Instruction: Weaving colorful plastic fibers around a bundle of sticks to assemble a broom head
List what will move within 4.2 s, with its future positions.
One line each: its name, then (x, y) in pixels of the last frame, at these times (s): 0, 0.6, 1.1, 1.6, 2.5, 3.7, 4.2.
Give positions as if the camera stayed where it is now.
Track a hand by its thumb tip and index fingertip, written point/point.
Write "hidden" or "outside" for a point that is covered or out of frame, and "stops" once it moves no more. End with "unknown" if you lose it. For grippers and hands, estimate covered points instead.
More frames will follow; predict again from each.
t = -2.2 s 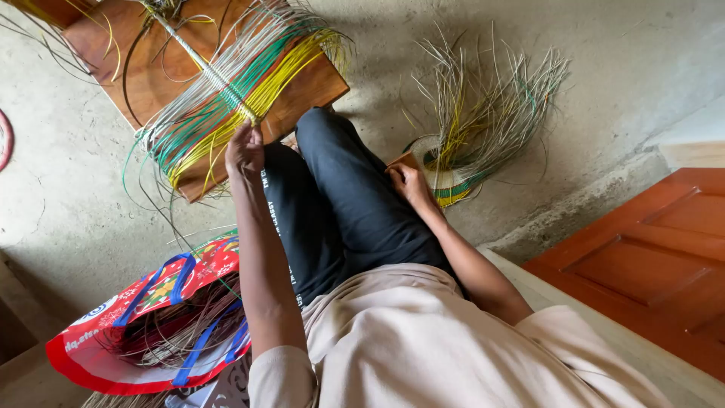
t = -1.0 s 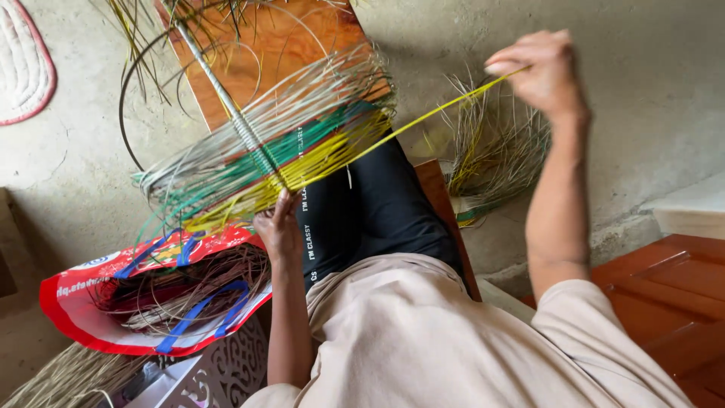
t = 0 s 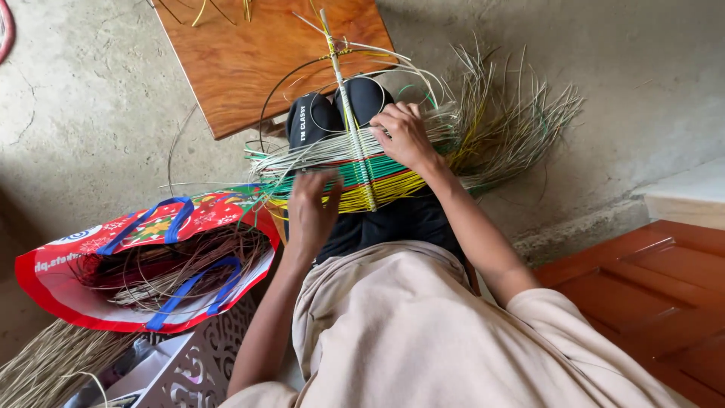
striped fiber broom head on stick bundle: (360, 156) (357, 172) (354, 168) (361, 153) (373, 145) (360, 161) (360, 161)
long white plastic fiber strand: hidden hidden hidden hidden hidden (335, 27) (354, 182)
left hand: (340, 181)/(341, 176) (344, 162)/(340, 162) (349, 159)/(346, 162) (329, 82)/(325, 63) outside (356, 54)/(354, 69) (377, 202)/(379, 202)
right hand: (373, 130)/(371, 125) (363, 155)/(366, 156) (357, 152)/(359, 148) (358, 153)/(359, 155) (368, 150)/(368, 144) (391, 124)/(384, 125) (357, 187)/(365, 186)

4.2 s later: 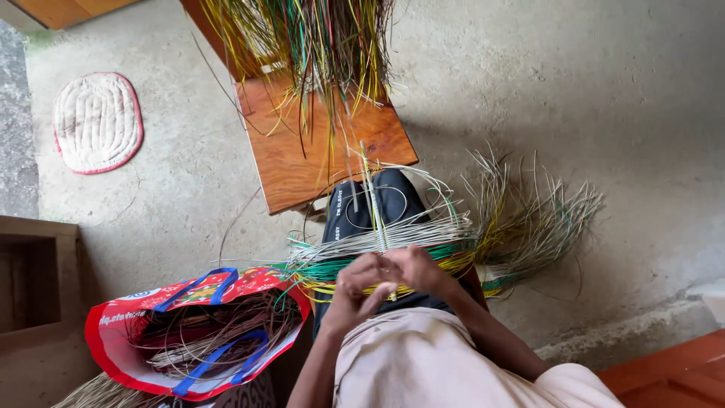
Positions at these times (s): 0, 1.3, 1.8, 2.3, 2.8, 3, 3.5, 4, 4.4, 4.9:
long white plastic fiber strand: (379, 267) (350, 255) (357, 254) (345, 270) (357, 243) (352, 245) (388, 249) (383, 215) (362, 250) (371, 247)
left hand: (397, 285)/(399, 285) (346, 277)/(344, 287) (216, 308)/(215, 320) (344, 274)/(344, 278) (296, 288)/(298, 289) (218, 307)/(223, 311) (367, 260)/(372, 257) (274, 271)/(276, 268) (360, 255)/(357, 257) (271, 296)/(272, 305)
right hand: (383, 272)/(390, 271) (360, 237)/(360, 239) (489, 183)/(482, 181) (357, 270)/(349, 265) (423, 200)/(419, 206) (490, 182)/(483, 186) (410, 229)/(401, 248) (522, 147)/(496, 148) (364, 252)/(364, 252) (465, 189)/(462, 191)

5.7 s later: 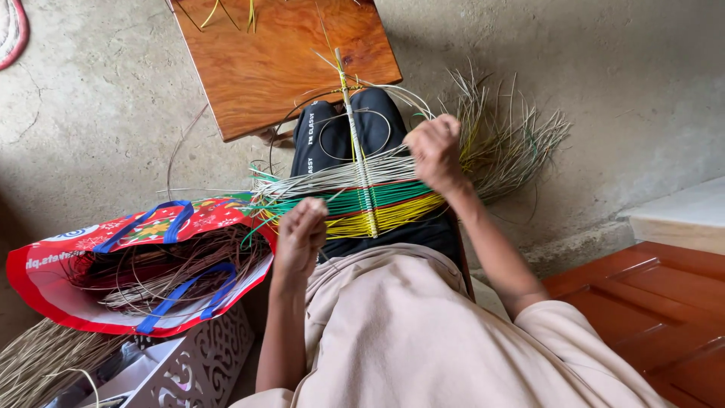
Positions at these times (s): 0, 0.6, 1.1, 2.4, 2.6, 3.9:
left hand: (318, 205)/(323, 210) (356, 193)/(358, 202) (355, 177)/(355, 176) (363, 176)/(358, 180) (364, 175)/(360, 178) (355, 170)/(353, 168)
right hand: (410, 134)/(409, 143) (392, 172)/(383, 173) (389, 165)/(387, 169) (377, 168)/(377, 175) stops

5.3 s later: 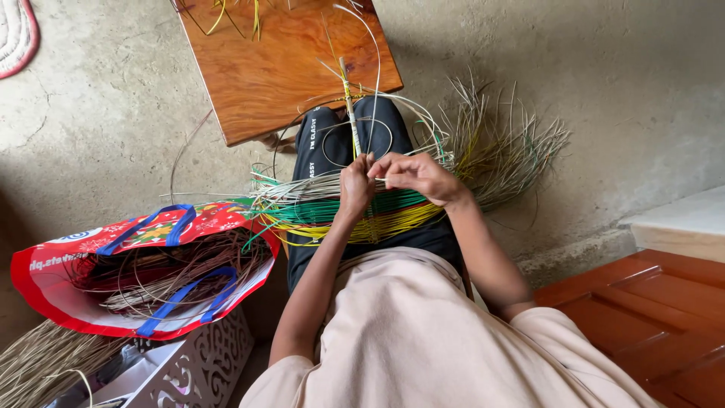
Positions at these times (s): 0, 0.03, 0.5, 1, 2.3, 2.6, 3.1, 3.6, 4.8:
long white plastic fiber strand: (373, 164) (374, 164) (391, 200) (369, 169) (429, 117) (365, 156) (354, 152) (465, 141) (370, 170)
left hand: (372, 156)/(370, 172) (372, 156)/(372, 172) (371, 160)/(381, 165) (362, 158)/(374, 161) (384, 215)/(383, 228) (372, 163)/(379, 178) (357, 136)/(382, 140) (362, 178)/(377, 163) (372, 177)/(373, 171)
right hand: (385, 182)/(387, 192) (397, 178)/(397, 188) (428, 104)/(426, 90) (370, 177)/(370, 182) (460, 76)/(447, 82) (380, 169)/(355, 152) (376, 178)/(370, 196) (513, 126)/(480, 149) (380, 175)/(379, 174)

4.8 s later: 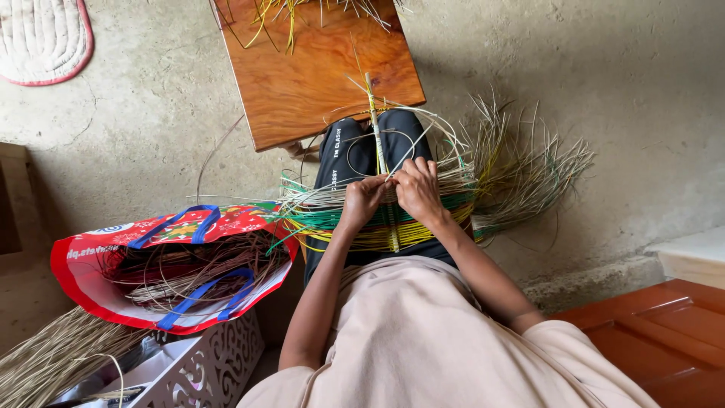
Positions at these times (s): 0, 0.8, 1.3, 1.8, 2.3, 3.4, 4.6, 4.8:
striped fiber broom head on stick bundle: (386, 195) (388, 195) (389, 193) (388, 193) (389, 193) (388, 195) (406, 189) (407, 187)
long white plastic fiber strand: (389, 178) (368, 176) (375, 178) (386, 177) (386, 177) (454, 174) hidden hidden
left hand: (391, 185)/(392, 179) (300, 197)/(307, 194) (326, 204)/(320, 199) (376, 190)/(369, 190) (378, 186)/(374, 190) (377, 186)/(371, 194) (366, 183)/(367, 173) (366, 181)/(367, 172)
right hand: (398, 184)/(398, 183) (397, 183)/(398, 185) (397, 182)/(399, 185) (397, 185)/(401, 187) (395, 184)/(396, 185) (532, 164)/(533, 161) (416, 50)/(412, 51) (404, 55)/(406, 58)

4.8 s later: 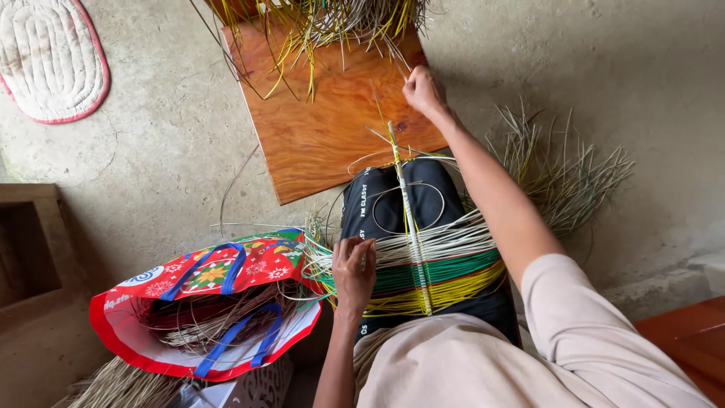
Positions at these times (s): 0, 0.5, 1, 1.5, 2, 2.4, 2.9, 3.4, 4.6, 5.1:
long white plastic fiber strand: (397, 57) (393, 190) (516, 257) (558, 263) (413, 285) (373, 319) (363, 253) (396, 263) (431, 262) (490, 211)
left hand: (373, 248)/(373, 240) (418, 257)/(423, 236) (391, 304)/(396, 302) (378, 352)/(381, 346) (381, 316)/(381, 324) (376, 318)/(383, 325) (256, 364)/(260, 369) (394, 313)/(402, 315) (390, 287)/(398, 288) (344, 259)/(352, 249)
right hand: (411, 82)/(413, 86) (413, 273)/(417, 276) outside outside (393, 319)/(386, 312) (377, 321)/(375, 317) (453, 170)/(452, 172) (434, 289)/(410, 253) (473, 254)/(463, 258) (605, 195)/(612, 184)

